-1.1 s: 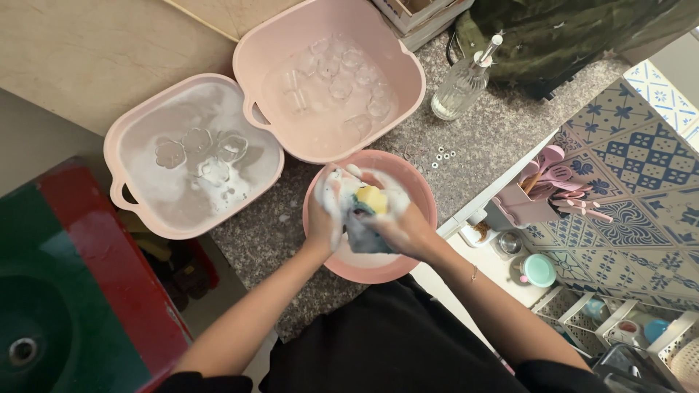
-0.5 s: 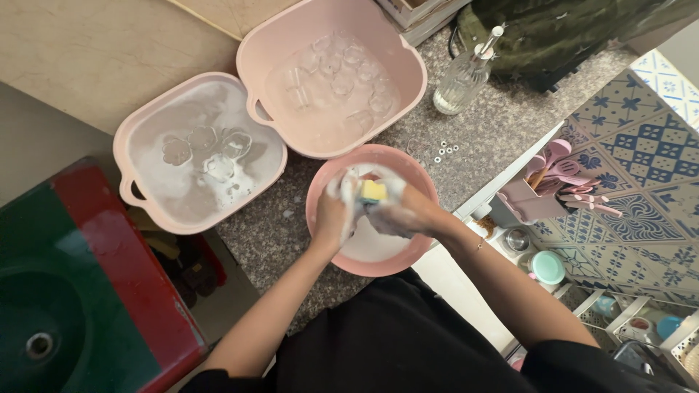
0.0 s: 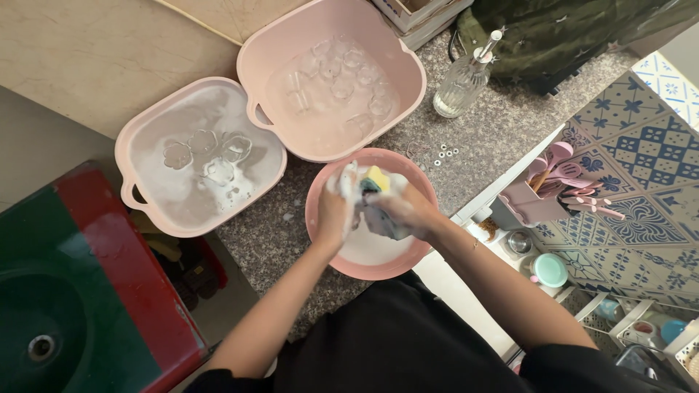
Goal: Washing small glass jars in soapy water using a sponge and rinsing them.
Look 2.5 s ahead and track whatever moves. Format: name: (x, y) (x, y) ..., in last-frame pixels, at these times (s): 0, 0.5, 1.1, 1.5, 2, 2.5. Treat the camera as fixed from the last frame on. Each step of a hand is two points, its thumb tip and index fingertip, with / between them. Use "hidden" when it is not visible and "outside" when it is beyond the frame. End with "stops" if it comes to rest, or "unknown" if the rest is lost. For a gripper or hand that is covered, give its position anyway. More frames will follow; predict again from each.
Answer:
small clear glass jar: (357, 191) (342, 189) (360, 191) (356, 188) (356, 187) (264, 162)
yellow and green sponge: (381, 204) (403, 204) (368, 230) (368, 230) (368, 230) (355, 224)
left hand: (352, 170)/(356, 168) (329, 159)/(351, 175) (347, 171)/(354, 200) (341, 175)/(344, 171) (348, 177)/(354, 174) (271, 154)/(268, 143)
right hand: (371, 201)/(362, 196) (393, 196)/(390, 187) (362, 201)/(355, 187) (363, 187)/(362, 177) (362, 187)/(363, 178) (361, 218)/(362, 203)

